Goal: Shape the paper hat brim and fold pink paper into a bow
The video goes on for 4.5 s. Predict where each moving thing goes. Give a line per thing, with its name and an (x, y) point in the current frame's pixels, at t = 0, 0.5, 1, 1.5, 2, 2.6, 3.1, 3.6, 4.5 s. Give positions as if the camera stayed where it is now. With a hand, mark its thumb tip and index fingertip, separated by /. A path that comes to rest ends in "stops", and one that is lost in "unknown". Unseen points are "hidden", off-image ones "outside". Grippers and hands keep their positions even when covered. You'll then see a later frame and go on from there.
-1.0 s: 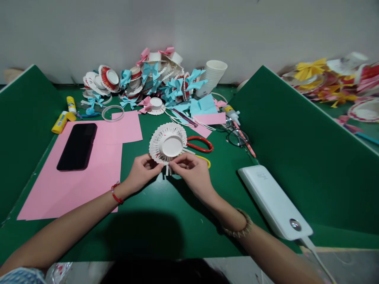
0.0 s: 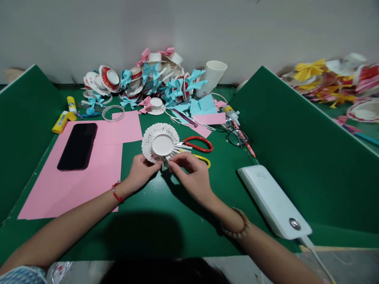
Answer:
right hand: (169, 162)/(170, 164) (166, 168)/(161, 168) (166, 167)/(163, 168) (169, 163)/(169, 166) (169, 163)/(169, 166) (169, 161)/(172, 159) (170, 159)/(173, 158) (169, 161)/(171, 162) (168, 162)/(178, 159)

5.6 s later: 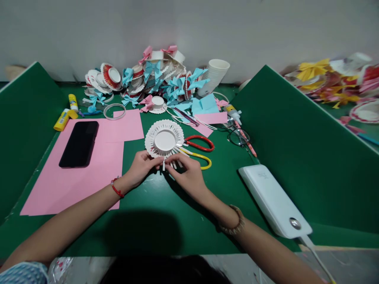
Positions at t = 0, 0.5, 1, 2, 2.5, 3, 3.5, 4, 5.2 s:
right hand: (168, 164)/(165, 165) (168, 164)/(162, 163) (167, 162)/(164, 163) (172, 158)/(173, 161) (171, 159)/(172, 162) (169, 161)/(173, 163) (169, 162)/(175, 160) (170, 161)/(171, 161) (167, 162)/(174, 157)

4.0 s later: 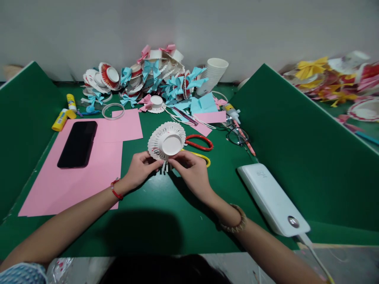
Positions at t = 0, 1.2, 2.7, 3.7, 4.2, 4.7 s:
white paper cup hat with woven brim: (169, 143) (165, 141) (159, 141) (163, 143) (160, 140) (160, 141)

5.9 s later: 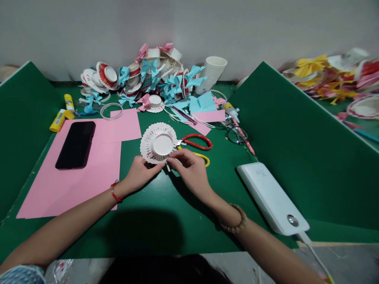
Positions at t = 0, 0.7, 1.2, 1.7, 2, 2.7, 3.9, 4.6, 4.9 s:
left hand: (166, 163)/(165, 157) (163, 161)/(160, 169) (163, 161)/(161, 167) (163, 160)/(159, 168) (162, 161)/(161, 163) (163, 164)/(161, 167) stops
right hand: (168, 159)/(169, 160) (169, 159)/(168, 161) (169, 159)/(169, 160) (168, 163)/(163, 166) (167, 163)/(163, 166) (165, 163)/(169, 163) stops

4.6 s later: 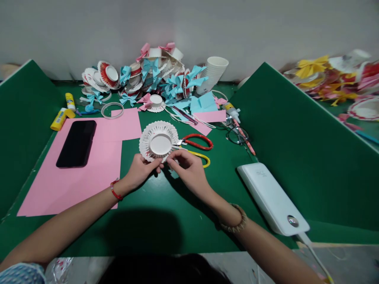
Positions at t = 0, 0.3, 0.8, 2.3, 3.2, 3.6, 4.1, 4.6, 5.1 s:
left hand: (164, 160)/(162, 166) (165, 162)/(162, 166) (166, 162)/(162, 167) (169, 167)/(167, 161) (165, 160)/(159, 164) (165, 161)/(161, 161) (165, 162)/(161, 162) (164, 158)/(160, 159) (163, 158)/(158, 163)
right hand: (168, 159)/(169, 161) (168, 161)/(168, 162) (166, 161)/(167, 164) (169, 159)/(173, 160) (163, 163)/(171, 157) (164, 163)/(168, 158) (167, 159)/(168, 157) (167, 163)/(162, 163) (166, 164)/(161, 165)

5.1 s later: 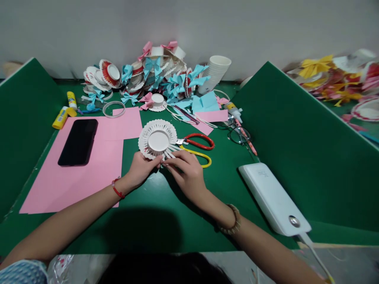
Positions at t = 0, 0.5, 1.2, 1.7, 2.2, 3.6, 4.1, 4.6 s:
white paper cup hat with woven brim: (158, 140) (163, 144) (165, 143) (166, 144) (165, 143) (155, 139) stops
left hand: (165, 157)/(159, 162) (165, 160)/(167, 158) (168, 163)/(163, 164) (167, 164)/(164, 161) (167, 164)/(163, 162) (164, 157)/(160, 152) stops
right hand: (167, 163)/(162, 164) (169, 158)/(169, 161) (169, 159)/(171, 160) (168, 160)/(172, 161) (169, 158)/(173, 158) unknown

